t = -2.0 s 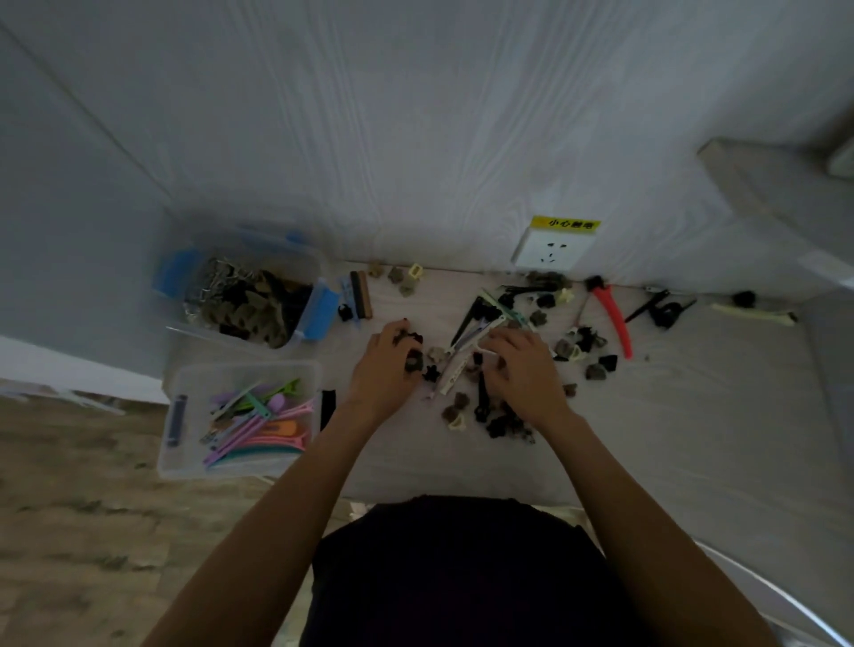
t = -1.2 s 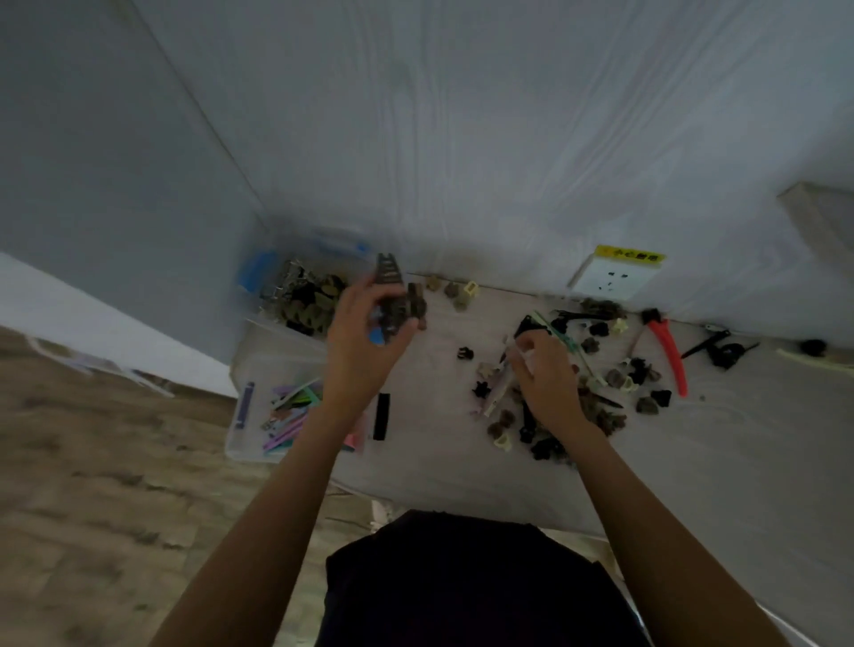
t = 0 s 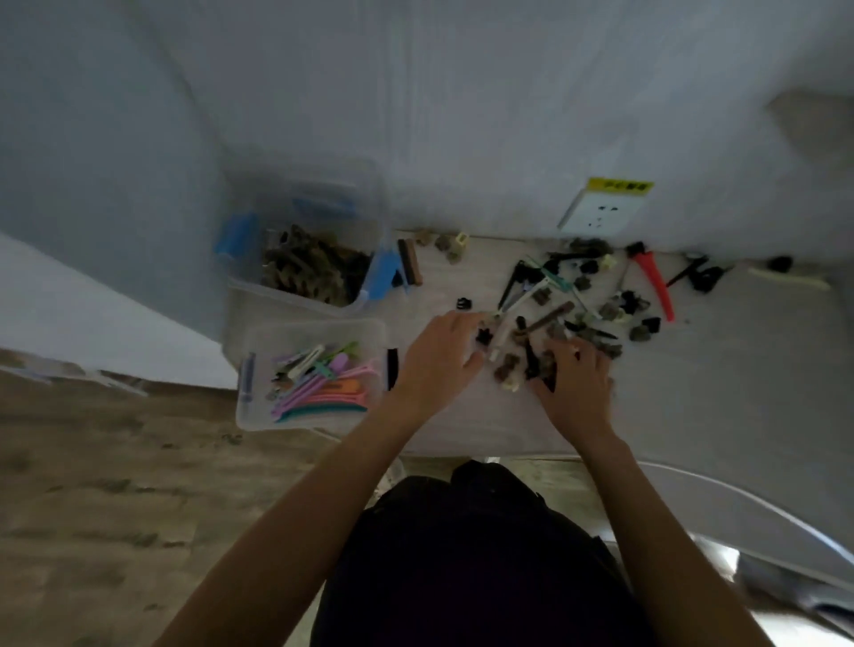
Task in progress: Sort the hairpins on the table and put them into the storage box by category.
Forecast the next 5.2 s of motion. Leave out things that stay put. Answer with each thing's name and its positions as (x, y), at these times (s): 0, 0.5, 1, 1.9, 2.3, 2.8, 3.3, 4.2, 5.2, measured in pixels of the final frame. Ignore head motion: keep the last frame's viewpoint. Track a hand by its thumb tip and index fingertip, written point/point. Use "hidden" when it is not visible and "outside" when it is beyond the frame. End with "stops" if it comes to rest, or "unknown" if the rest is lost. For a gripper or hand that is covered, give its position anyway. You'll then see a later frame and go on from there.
bunch of white and brown long clips: hidden hidden hidden (560, 321) (566, 317) (572, 320) (548, 307) (573, 303) (356, 209)
bunch of pink, cream and black long clips: hidden hidden hidden hidden hidden hidden (477, 293) (511, 321) (359, 283)
left hand: (480, 349)/(483, 315) (511, 363)/(504, 331) (488, 356)/(482, 331) (505, 321)/(497, 316) (511, 325)/(492, 320) (494, 310)/(488, 314) (481, 291)/(482, 291) (515, 318)/(500, 308) (348, 281)/(345, 282)
right hand: (536, 378)/(549, 345) (543, 362)/(560, 336) (547, 352)/(548, 324) (574, 340)/(577, 336) (574, 330)/(584, 324) (578, 325)/(582, 317) (552, 307)/(552, 300) (567, 302)/(574, 302) (337, 201)/(364, 215)

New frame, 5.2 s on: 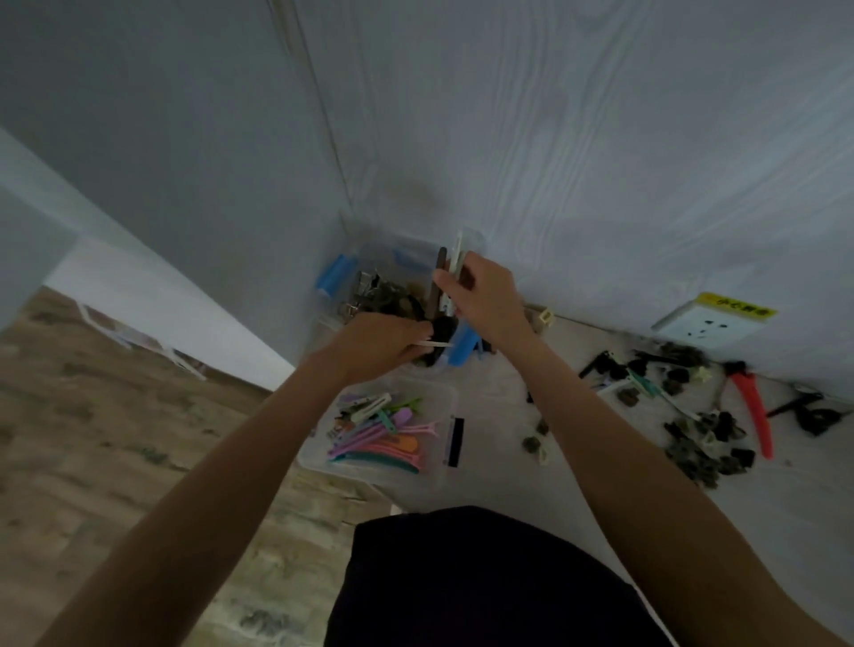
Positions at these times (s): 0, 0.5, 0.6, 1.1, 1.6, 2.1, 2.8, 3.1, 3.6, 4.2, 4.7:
bunch of white and brown long clips: (448, 275) (410, 375) (408, 384) (391, 394) stops
bunch of pink, cream and black long clips: (432, 341) (409, 423) (402, 425) (395, 427) stops
bunch of blue, black and brown flat clips: (485, 329) (485, 329) (485, 329) (485, 329) (493, 322) (579, 377) (585, 374) (585, 378) (598, 361) (588, 368) (572, 368)
bunch of mint green long clips: (642, 384) (642, 384) (642, 384) (642, 384) hidden hidden hidden hidden (636, 362) (636, 362) (625, 372)
left hand: (428, 345)/(423, 342) (399, 422)/(404, 400) (381, 405)/(380, 399) (540, 391)/(545, 366) (519, 356)/(501, 327) (571, 384)/(564, 370) (589, 387)/(575, 366) (588, 388)/(569, 379) (596, 365)/(583, 353) (584, 379)/(566, 374) (568, 378)/(559, 367)
right hand: (437, 270)/(461, 289) (395, 392)/(416, 396) (398, 402)/(416, 403) (579, 408)/(568, 391) (606, 405)/(591, 374) (626, 411)/(624, 399) (629, 389)/(626, 370) (623, 425)/(626, 409) (663, 370)/(664, 372) (640, 370)/(653, 367) (627, 378)/(642, 383)

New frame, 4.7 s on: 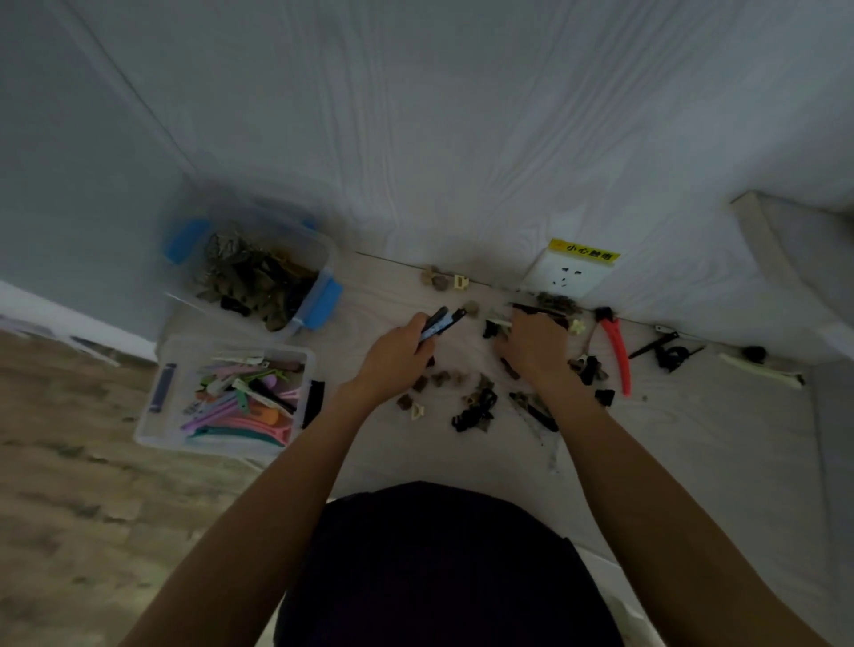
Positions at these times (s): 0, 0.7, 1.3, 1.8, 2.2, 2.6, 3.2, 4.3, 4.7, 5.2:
long red hair clip: (619, 352) (619, 352) (619, 352) (619, 352) (619, 352) (619, 352) (619, 352) (596, 366) (550, 336) (586, 375)
bunch of blue, black and brown flat clips: (440, 323) (250, 397) (215, 403) hidden hidden hidden hidden hidden hidden hidden
bunch of mint green long clips: (500, 324) (287, 369) (238, 407) hidden hidden hidden hidden hidden hidden hidden
left hand: (434, 333)/(430, 323) (245, 413)/(248, 383) (182, 394)/(203, 371) (426, 427)/(440, 405) (522, 432)/(534, 431) (527, 423)/(538, 407) (551, 368)/(557, 350) (533, 415)/(536, 400) (511, 384)/(513, 369) (496, 451)/(508, 434)
right hand: (501, 330)/(516, 334) (279, 373)/(298, 385) (253, 393)/(255, 365) (505, 461)/(519, 439) (561, 450)/(563, 435) (621, 444)/(617, 426) (576, 403)/(567, 392) (602, 376)/(611, 373) (552, 340)/(563, 343) (589, 386)/(597, 381)

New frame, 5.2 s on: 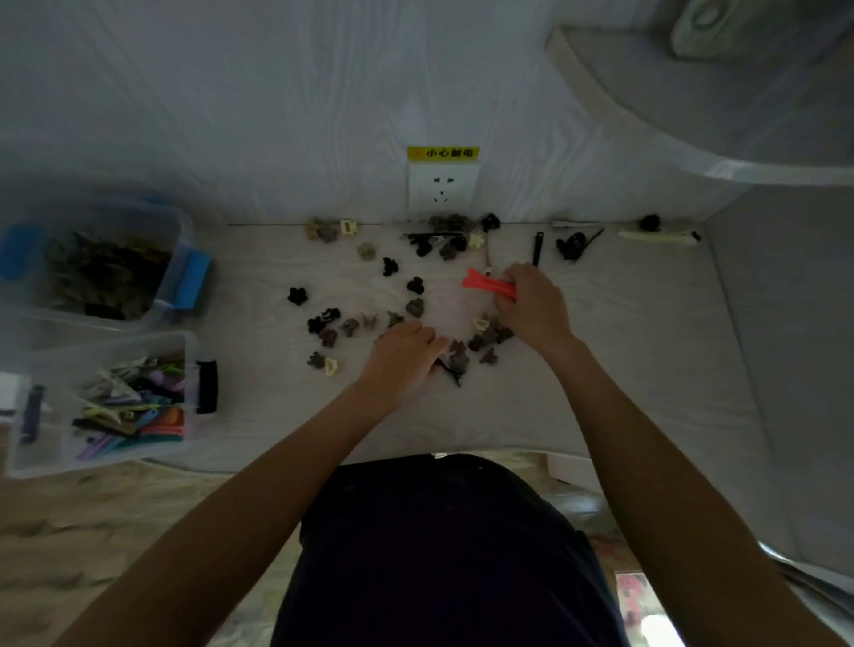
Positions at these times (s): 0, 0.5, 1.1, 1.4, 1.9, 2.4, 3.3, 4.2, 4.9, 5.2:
long red hair clip: (492, 284) (533, 254) (480, 242) (479, 258) (520, 271) (404, 288) (100, 368) (108, 393) stops
flat black hair clip: (538, 248) (541, 244) (486, 233) (485, 250) (442, 267) (381, 292) hidden hidden hidden hidden
long black hair clip: (431, 236) (431, 236) (434, 236) (435, 242) (407, 237) (259, 297) (82, 400) hidden hidden hidden
left hand: (424, 383)/(430, 363) (411, 327)/(402, 323) (408, 222)/(402, 215) (420, 248)/(408, 232) (395, 254)/(382, 266) (221, 314)/(232, 332) (40, 423)/(39, 392) (326, 304)/(321, 260) (392, 252)/(392, 219) (398, 241)/(394, 232)
right hand: (497, 293)/(505, 288) (528, 262)/(551, 257) (475, 249)/(497, 246) (484, 266)/(497, 269) (509, 279)/(509, 291) (380, 305)/(384, 323) (89, 377)/(112, 364) (445, 282)/(445, 259) (457, 291)/(445, 283) (462, 281)/(468, 274)

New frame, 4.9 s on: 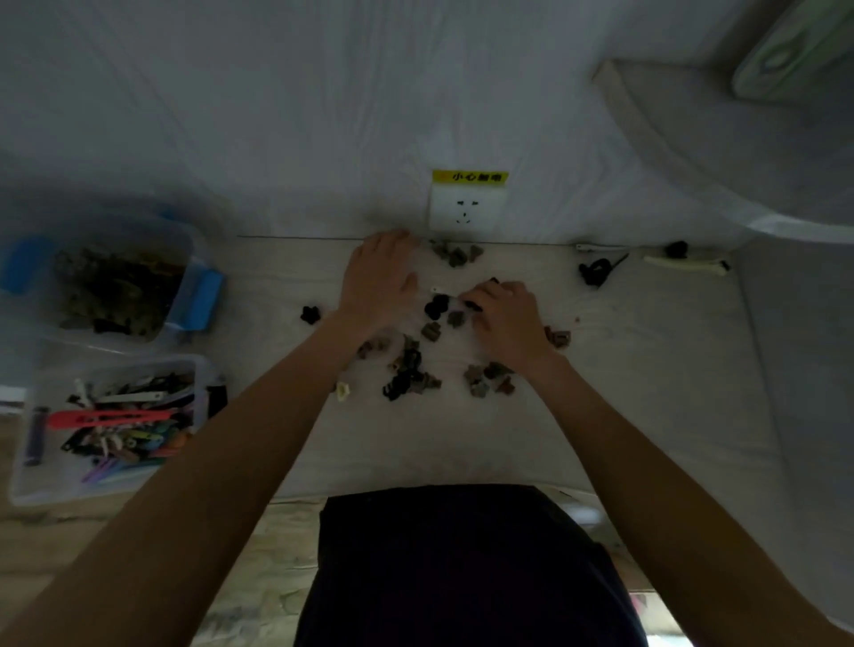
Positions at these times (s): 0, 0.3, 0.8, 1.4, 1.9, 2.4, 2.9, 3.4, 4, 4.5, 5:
thin black hair clip: (618, 261) (618, 261) (618, 261) (574, 284) (538, 304) (543, 281) (273, 362) hidden hidden hidden hidden
handful of small black and brown claw clips: (406, 372) (406, 372) (406, 372) (406, 372) (406, 372) (406, 372) (406, 372) (406, 372) (406, 372) (379, 371) (381, 354)
left hand: (411, 271)/(412, 237) (417, 259)/(413, 248) (417, 297)/(413, 295) (475, 289)/(470, 283) (502, 304)/(496, 292) (443, 282)/(439, 291) (129, 405)/(145, 392) (60, 456)/(59, 444) (344, 418)/(317, 344) (381, 381)/(374, 364) (370, 360)/(376, 341)
right hand: (476, 314)/(463, 304) (481, 304)/(488, 296) (491, 307)/(489, 315) (546, 302)/(549, 308) (550, 302)/(555, 301) (562, 296)/(561, 305) (289, 371)/(289, 380) (115, 401)/(115, 384) (398, 420)/(429, 366) (376, 389)/(396, 342) (372, 375)/(386, 338)

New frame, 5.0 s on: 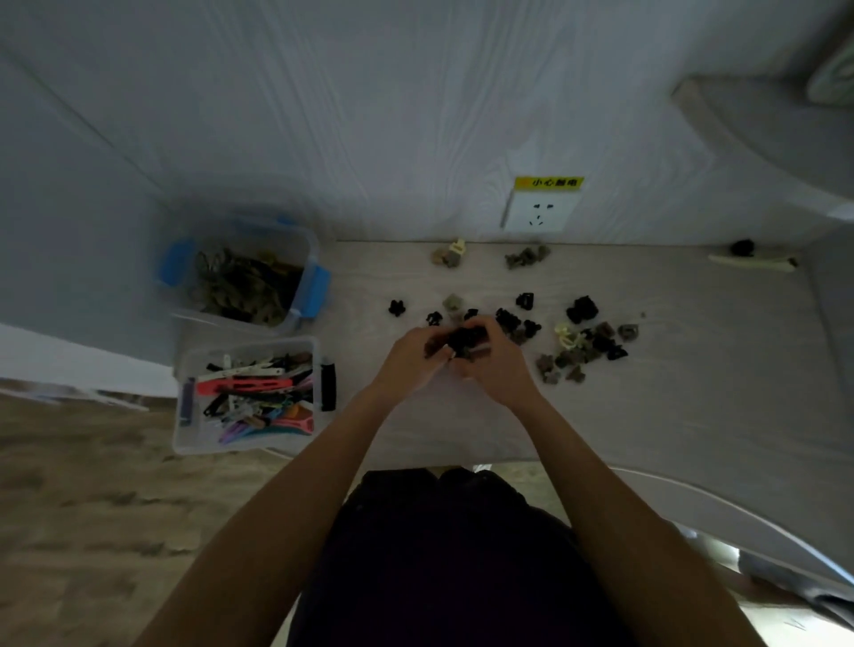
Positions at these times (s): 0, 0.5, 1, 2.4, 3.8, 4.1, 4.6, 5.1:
handful of small black and brown claw clips: (459, 341) (302, 260) (275, 284) (276, 286) hidden hidden hidden hidden
handful of small black and olive claw clips: (518, 327) (518, 327) (518, 327) (460, 331) (275, 279) (278, 283) (276, 284) hidden
cluster of small grey-brown claw clips: (527, 256) (527, 256) (527, 256) (527, 256) (527, 256) (527, 256) (527, 256) (501, 277)
left hand: (451, 345)/(455, 330) (293, 268)/(287, 254) (262, 306)/(261, 284) (449, 347)/(443, 313) (272, 310)/(265, 278) (249, 303)/(270, 274) (402, 292)/(410, 251) (447, 268)/(456, 251)
right hand: (453, 359)/(464, 327) (294, 289)/(302, 245) (279, 252)/(274, 255) (460, 343)/(476, 322) (267, 265)/(243, 227) (282, 249)/(253, 238) (490, 314)/(488, 282) (499, 285)/(496, 273)

